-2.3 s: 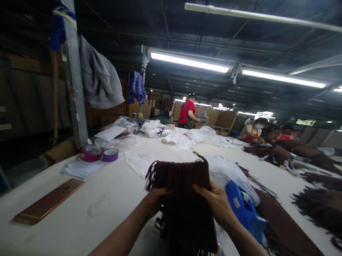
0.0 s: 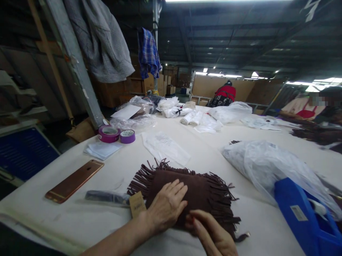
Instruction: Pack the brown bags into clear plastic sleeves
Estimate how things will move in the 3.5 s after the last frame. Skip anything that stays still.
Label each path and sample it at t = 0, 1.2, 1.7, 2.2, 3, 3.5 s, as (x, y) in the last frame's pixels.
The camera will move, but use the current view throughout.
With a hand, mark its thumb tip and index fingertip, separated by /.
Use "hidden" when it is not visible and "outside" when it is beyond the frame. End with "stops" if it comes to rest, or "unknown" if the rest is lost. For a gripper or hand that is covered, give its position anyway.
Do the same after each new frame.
brown fringed suede bag: (184, 196) hidden (188, 191) (182, 215) (187, 216) (181, 180)
left hand: (184, 206)/(189, 190) (138, 162)/(144, 168) (144, 182)/(149, 181) (184, 241)/(195, 227) (184, 235)/(197, 227) (171, 194)/(177, 183)
right hand: (194, 219)/(189, 211) (235, 189)/(242, 198) (230, 209)/(216, 200) unknown

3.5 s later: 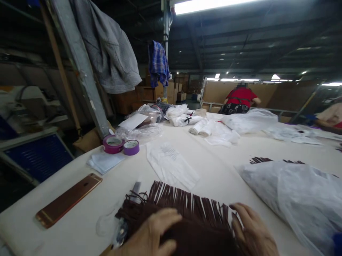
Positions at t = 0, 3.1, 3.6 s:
brown fringed suede bag: (182, 228) (170, 242) (170, 242)
large clear plastic sleeve with printed text: (170, 165) (195, 165) (194, 164)
left hand: (171, 234)/(181, 218) (164, 171)/(165, 174) (178, 181)/(180, 171)
right hand: (234, 215)/(230, 206) (208, 205)/(208, 207) (201, 186)/(206, 187)

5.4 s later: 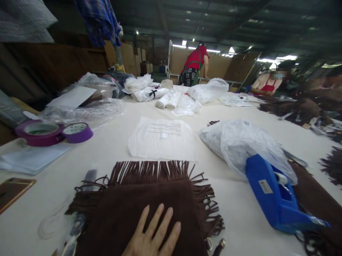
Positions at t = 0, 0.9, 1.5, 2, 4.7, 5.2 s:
brown fringed suede bag: (147, 213) (147, 212) (154, 201) (158, 197) (159, 188) (159, 186)
left hand: (170, 242)/(179, 225) (164, 250)/(174, 235) (45, 241)/(58, 232) outside (55, 236)/(68, 255) (45, 201)/(94, 183)

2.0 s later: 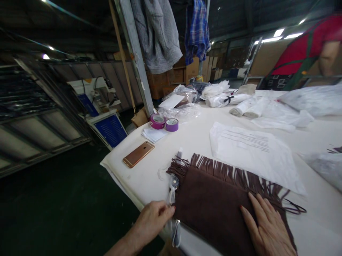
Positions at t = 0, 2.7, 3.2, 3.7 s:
brown fringed suede bag: (219, 205) (224, 196) (224, 195) (230, 200)
left hand: (175, 208)/(170, 221) (174, 181)/(182, 197) (174, 158)/(192, 161) (240, 214)/(223, 183)

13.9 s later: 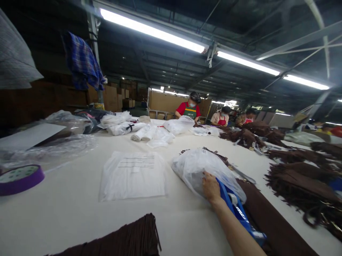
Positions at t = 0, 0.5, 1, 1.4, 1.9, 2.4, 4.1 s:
small clear plastic sleeve: hidden (212, 220) outside outside outside outside (82, 247)
right hand: (204, 175)/(202, 173) (216, 223)/(213, 218) unknown

